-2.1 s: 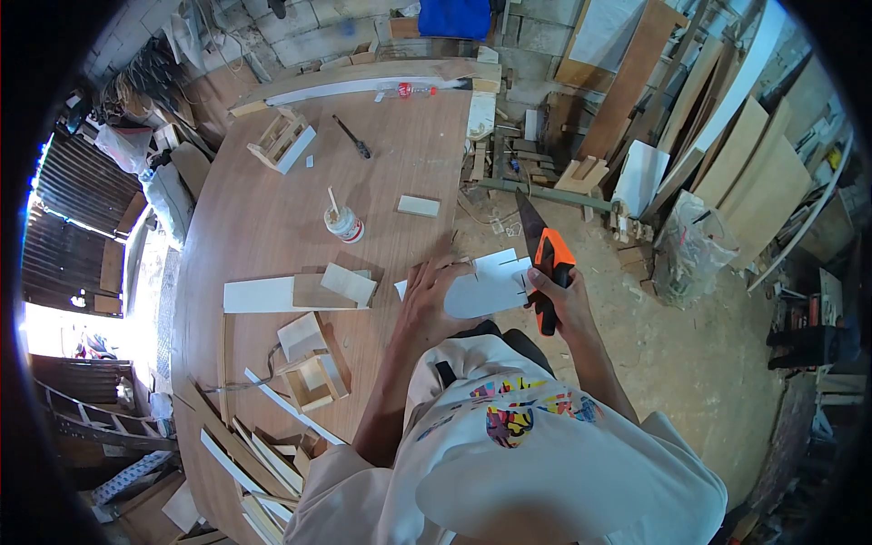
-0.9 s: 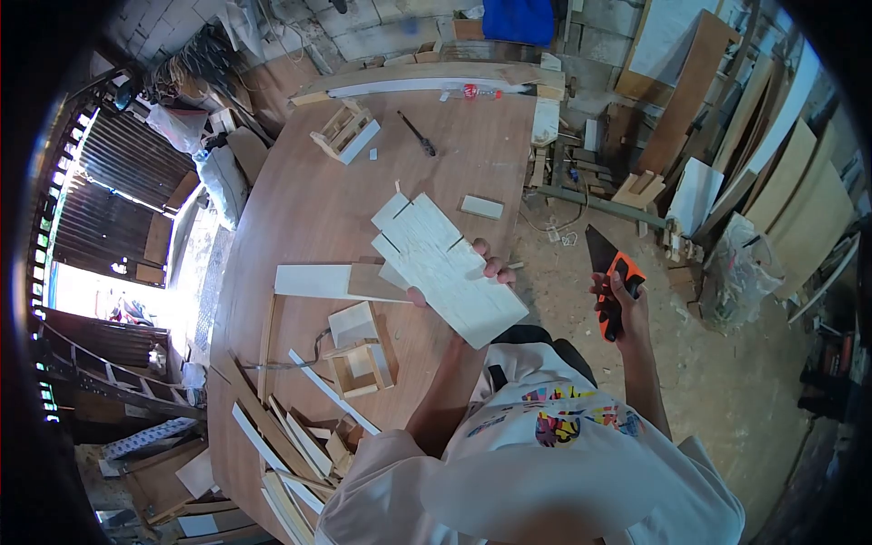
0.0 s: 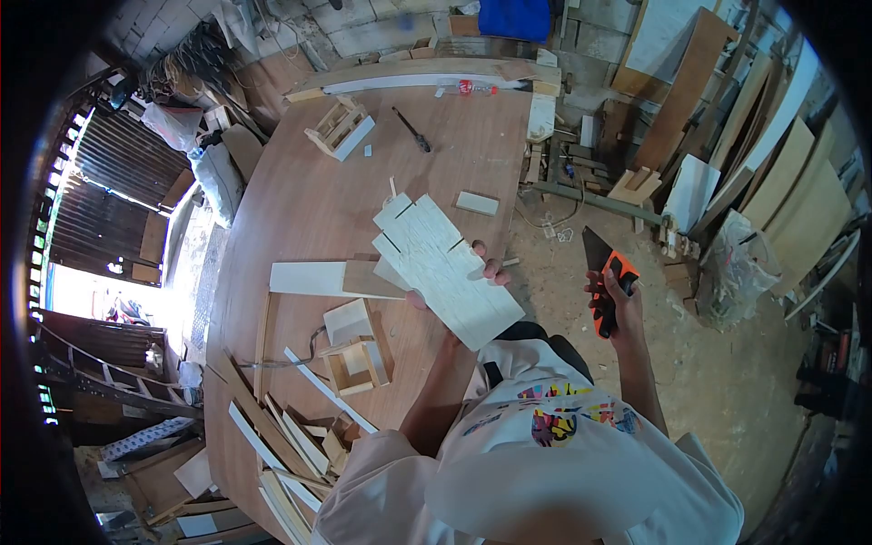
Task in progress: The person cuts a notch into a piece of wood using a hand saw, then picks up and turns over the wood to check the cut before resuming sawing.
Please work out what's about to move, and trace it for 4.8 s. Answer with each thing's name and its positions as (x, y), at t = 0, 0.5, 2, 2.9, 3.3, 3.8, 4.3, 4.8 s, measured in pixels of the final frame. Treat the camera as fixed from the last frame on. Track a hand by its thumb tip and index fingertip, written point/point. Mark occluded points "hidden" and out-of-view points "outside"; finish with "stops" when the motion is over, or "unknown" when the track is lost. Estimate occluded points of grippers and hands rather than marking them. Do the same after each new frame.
hand saw with orange and black handle: (609, 268) (609, 268) (573, 287) (517, 300) (518, 278) (515, 266) (519, 275) (511, 268)
notched white wooden board: (446, 270) (447, 268) (499, 292) (501, 293) (500, 292) (505, 295) (499, 299) (503, 292)
left hand: (407, 304)/(464, 244) (399, 303)/(458, 238) (493, 283)/(494, 274) (496, 276)/(491, 270) stops
right hand: (609, 270)/(600, 272) (608, 269)/(599, 271) (564, 312)/(572, 312) (497, 346)/(509, 335) (502, 309)/(509, 304) (502, 291)/(508, 286) (505, 299)/(512, 293) (499, 295)/(504, 289)

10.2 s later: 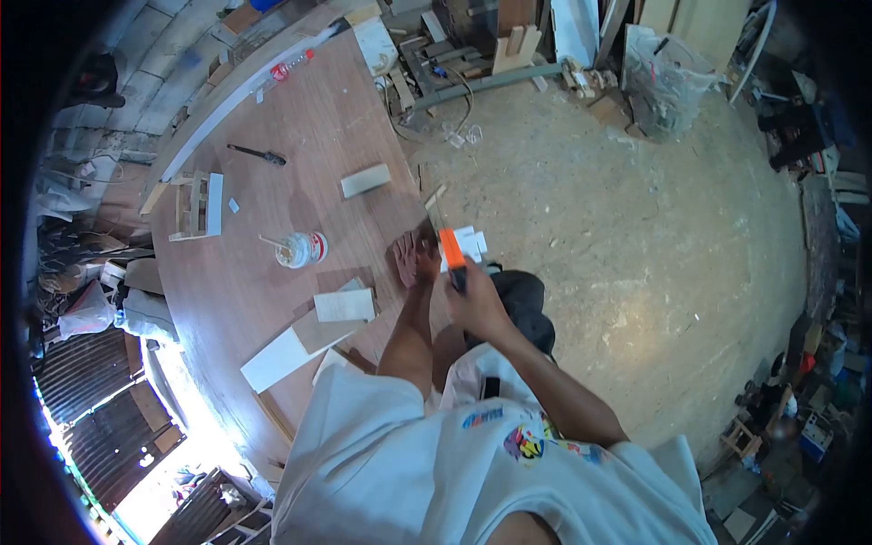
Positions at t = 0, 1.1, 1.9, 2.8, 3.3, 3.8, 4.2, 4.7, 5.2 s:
hand saw with orange and black handle: (448, 243) (442, 235) (443, 230) (445, 242) (455, 249) (452, 237) (445, 236) (435, 219) (472, 265)
right hand: (450, 286)/(451, 274) (443, 267)/(446, 256) (442, 259)/(446, 249) (446, 281)/(450, 269) (456, 292)/(460, 280) (457, 276)/(459, 266) (445, 273)/(449, 264) (437, 244)/(440, 234) (477, 319)/(480, 294)

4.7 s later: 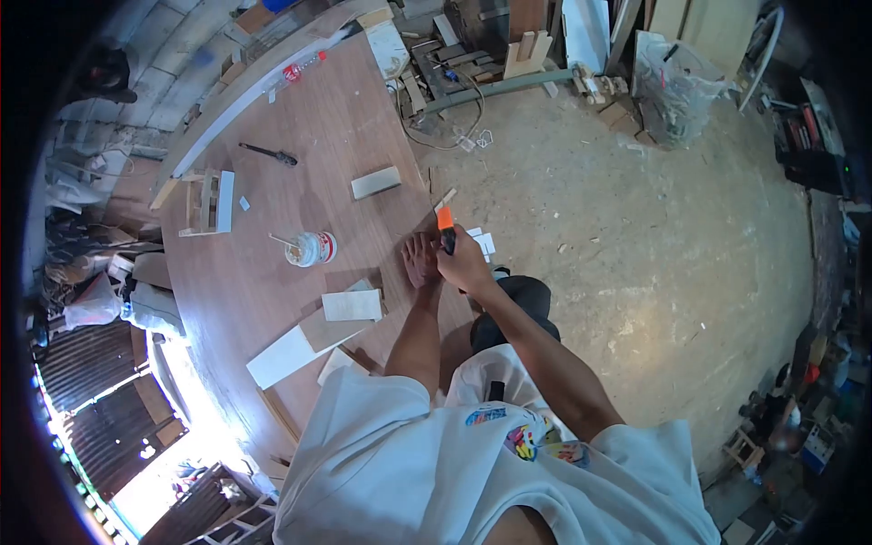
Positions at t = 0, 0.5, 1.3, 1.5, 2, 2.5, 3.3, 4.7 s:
hand saw with orange and black handle: (444, 222) (478, 268) (467, 269) (483, 283) (437, 209) (452, 213) (457, 227) (444, 202)
left hand: (437, 244)/(425, 238) (444, 242)/(436, 242) (436, 232)/(426, 228) (444, 235)/(435, 230) (433, 229)/(425, 224) (435, 231)/(431, 233) (441, 232)/(438, 231) (433, 226)/(427, 228)
right hand: (445, 247)/(448, 237) (482, 321)/(486, 297) (466, 322)/(465, 302) (486, 350)/(484, 321) (432, 222)/(430, 220) (450, 237)/(446, 233) (463, 255)/(463, 253) (432, 198)/(434, 205)

